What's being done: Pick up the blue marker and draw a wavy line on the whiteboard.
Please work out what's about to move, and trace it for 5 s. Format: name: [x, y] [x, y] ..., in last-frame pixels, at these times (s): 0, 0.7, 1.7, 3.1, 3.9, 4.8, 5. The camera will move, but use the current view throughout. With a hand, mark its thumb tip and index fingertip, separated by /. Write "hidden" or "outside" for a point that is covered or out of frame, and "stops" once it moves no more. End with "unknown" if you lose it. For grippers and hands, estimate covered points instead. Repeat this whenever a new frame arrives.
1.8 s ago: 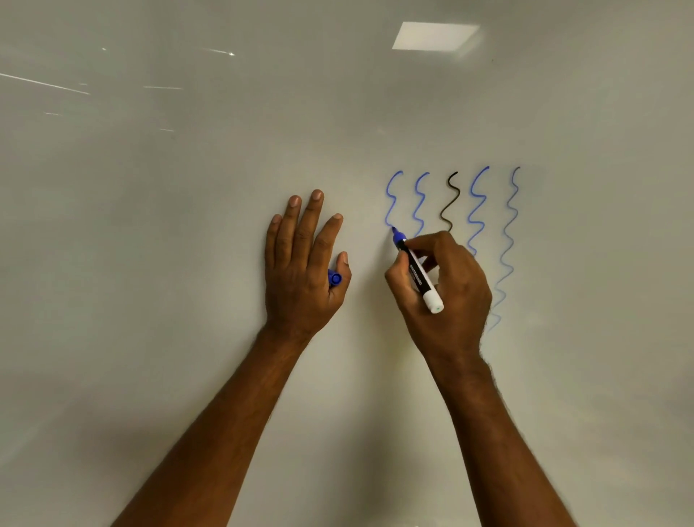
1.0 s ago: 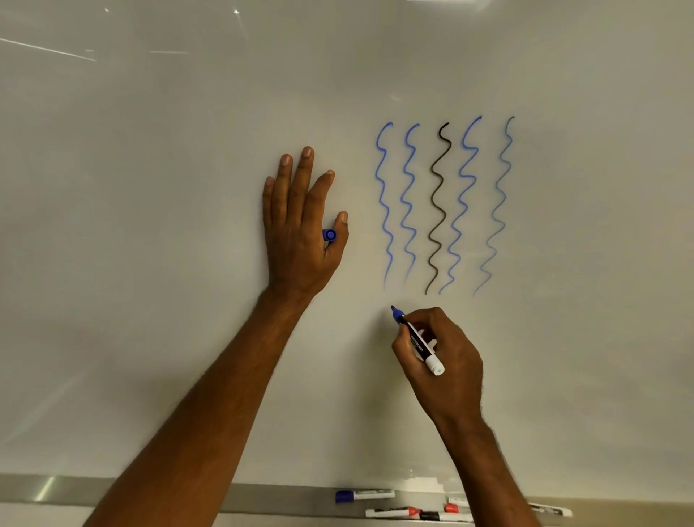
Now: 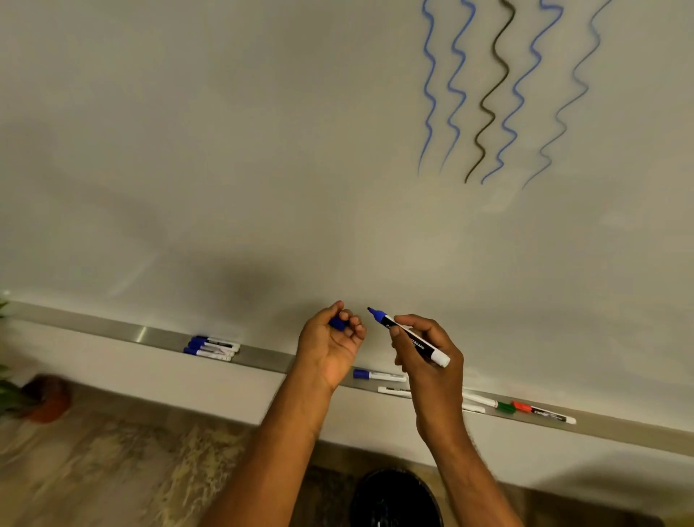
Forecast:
blue marker with black label: [411, 338] [356, 353] [279, 347] [215, 353] [215, 354] [207, 352] [207, 352]
blue marker cap: [338, 324] [325, 330] [260, 335] [198, 350] hidden [191, 348] [191, 348]
left hand: [343, 309]/[346, 310] [322, 313]/[345, 310] [253, 327]/[255, 332] [192, 351]/[188, 348] [199, 350]/[187, 341] [308, 387]/[305, 372] [338, 389]/[338, 374]
right hand: [398, 331]/[396, 319] [351, 348]/[340, 334] [277, 350]/[277, 340] [227, 355]/[224, 347] [230, 360]/[227, 350] [332, 394]/[336, 383] [367, 399]/[371, 388]

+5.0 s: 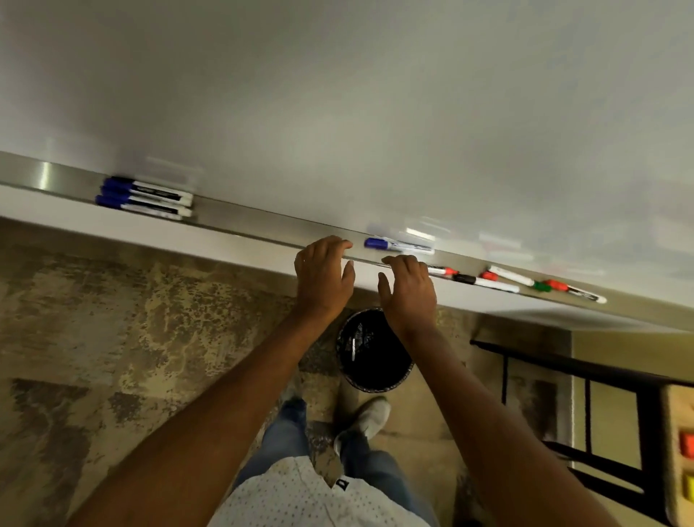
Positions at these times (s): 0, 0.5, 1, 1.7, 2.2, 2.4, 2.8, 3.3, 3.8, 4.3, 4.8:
blue marker with white barrel: [399, 247] [390, 247] [388, 245] [426, 253] [484, 258] [518, 262] [634, 273] hidden hidden hidden hidden
blue marker cap: [376, 243] [380, 245] [373, 244] [409, 226] [534, 198] [675, 167] outside hidden hidden hidden hidden
left hand: [347, 267]/[346, 247] [370, 257]/[375, 242] [373, 249]/[374, 242] [431, 234]/[426, 243] [626, 185]/[602, 249] outside outside unknown
right hand: [384, 279]/[389, 264] [403, 265]/[402, 245] [400, 260]/[398, 244] [429, 259]/[428, 263] [627, 241]/[540, 224] outside/[617, 289] outside/[690, 292] unknown

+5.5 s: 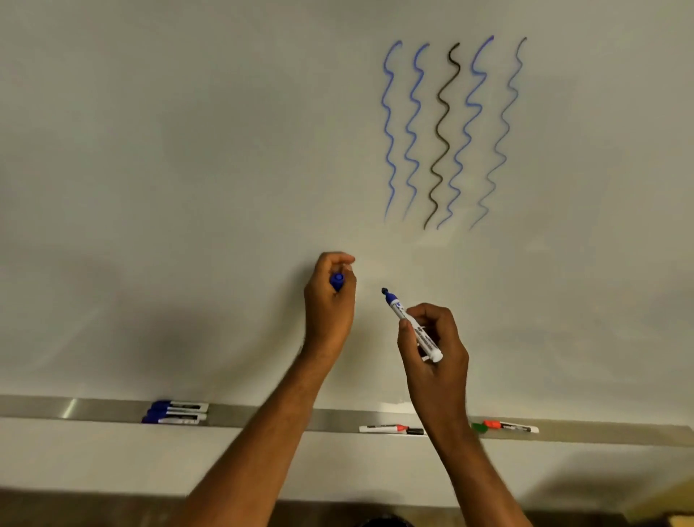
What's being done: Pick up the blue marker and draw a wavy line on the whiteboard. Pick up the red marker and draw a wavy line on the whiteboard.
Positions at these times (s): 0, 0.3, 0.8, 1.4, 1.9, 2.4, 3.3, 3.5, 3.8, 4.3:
blue marker with white barrel: [413, 326] [408, 395] [398, 453] [404, 474] [407, 506] outside outside outside stops
blue marker cap: [337, 280] [333, 362] [352, 419] [373, 447] [382, 480] outside outside outside stops
left hand: [347, 278]/[353, 269] [368, 361]/[369, 365] [369, 412]/[389, 420] [394, 438]/[405, 432] [394, 462]/[411, 462] [392, 517]/[387, 506] outside outside outside [366, 511]/[364, 496]
right hand: [405, 331]/[407, 322] [417, 406]/[418, 392] [432, 470]/[428, 451] [442, 491]/[433, 462] [436, 506]/[429, 487] outside outside outside outside [398, 508]/[400, 501]

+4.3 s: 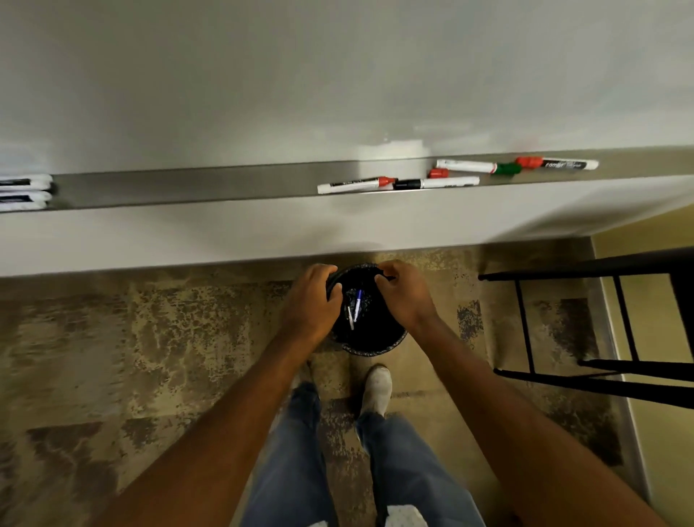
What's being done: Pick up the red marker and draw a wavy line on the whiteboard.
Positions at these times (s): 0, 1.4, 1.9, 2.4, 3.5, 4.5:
red marker: [357, 186] [363, 186] [354, 182] [327, 155] hidden hidden
red marker cap: [438, 173] hidden [416, 169] [411, 138] hidden hidden
left hand: [336, 284]/[333, 268] [339, 196]/[342, 185] [328, 194]/[332, 184] [321, 177]/[314, 171] unknown
right hand: [378, 274]/[380, 266] [435, 181]/[425, 178] [428, 172]/[421, 168] [417, 141]/[417, 132] unknown

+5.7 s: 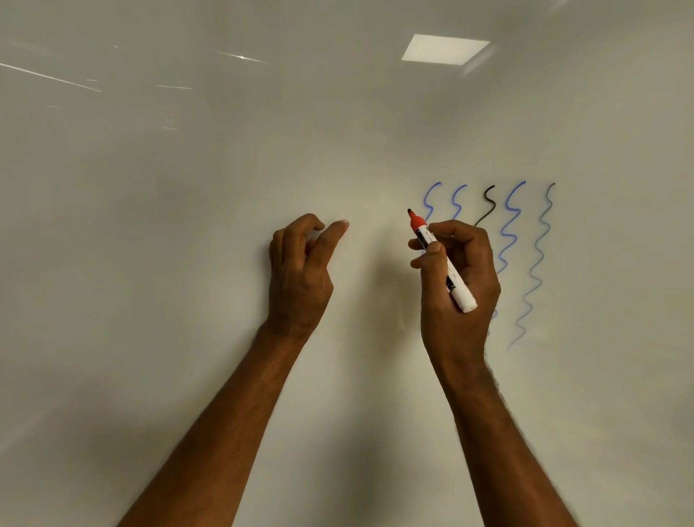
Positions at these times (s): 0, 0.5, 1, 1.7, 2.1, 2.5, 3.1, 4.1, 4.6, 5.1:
red marker: [442, 262] [426, 244] [418, 272] [413, 353] [419, 364] [420, 383] [444, 520] outside outside outside
red marker cap: hidden hidden hidden hidden hidden hidden [348, 482] outside outside outside
left hand: [310, 242]/[334, 218] [341, 244]/[339, 206] [349, 249]/[337, 206] [348, 249]/[337, 206] [349, 252]/[338, 209] [344, 261]/[337, 227] [351, 489]/[354, 442] outside outside outside
right hand: [434, 243]/[433, 233] [414, 233]/[423, 216] [411, 262]/[416, 249] [404, 343]/[408, 328] [408, 355]/[411, 339] [410, 376]/[411, 358] [428, 515]/[431, 501] outside outside outside

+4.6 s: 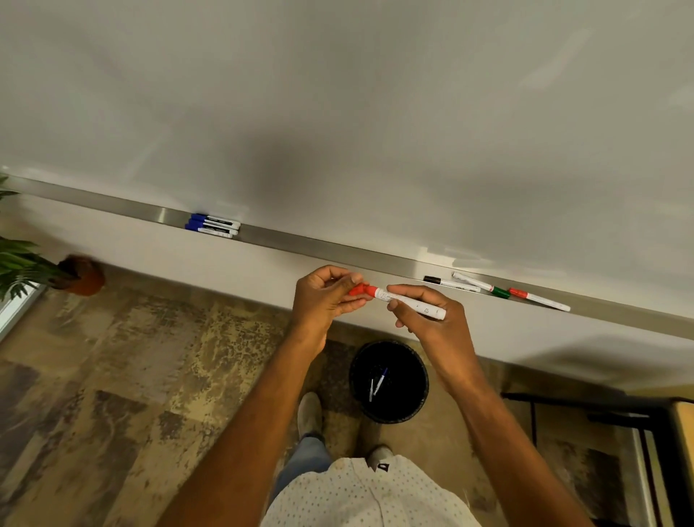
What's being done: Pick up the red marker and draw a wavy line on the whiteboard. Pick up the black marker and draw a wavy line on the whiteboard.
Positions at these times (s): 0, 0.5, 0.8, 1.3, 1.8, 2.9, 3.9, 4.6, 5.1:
red marker: [403, 302] [359, 296] [357, 311] [368, 334] [381, 357] [386, 380] stops
red marker cap: [359, 289] [328, 278] [334, 288] [356, 313] [368, 338] [391, 370] stops
black marker: [452, 284] [452, 284] [452, 284] [452, 284] [452, 284] [452, 284] [442, 283] [443, 278] [420, 259]
left hand: [356, 280]/[355, 278] [315, 262]/[319, 263] [324, 272]/[324, 270] [346, 295]/[350, 298] [371, 339]/[368, 331] [382, 367]/[382, 357] [395, 295]/[396, 273] [407, 283]/[406, 262] [415, 246]/[422, 242]
right hand: [392, 304]/[387, 290] [343, 297]/[342, 278] [341, 300]/[339, 279] [360, 317]/[360, 304] [384, 355]/[383, 360] [411, 388]/[409, 385] [446, 289]/[444, 278] [446, 281]/[442, 275] [418, 262]/[416, 255]

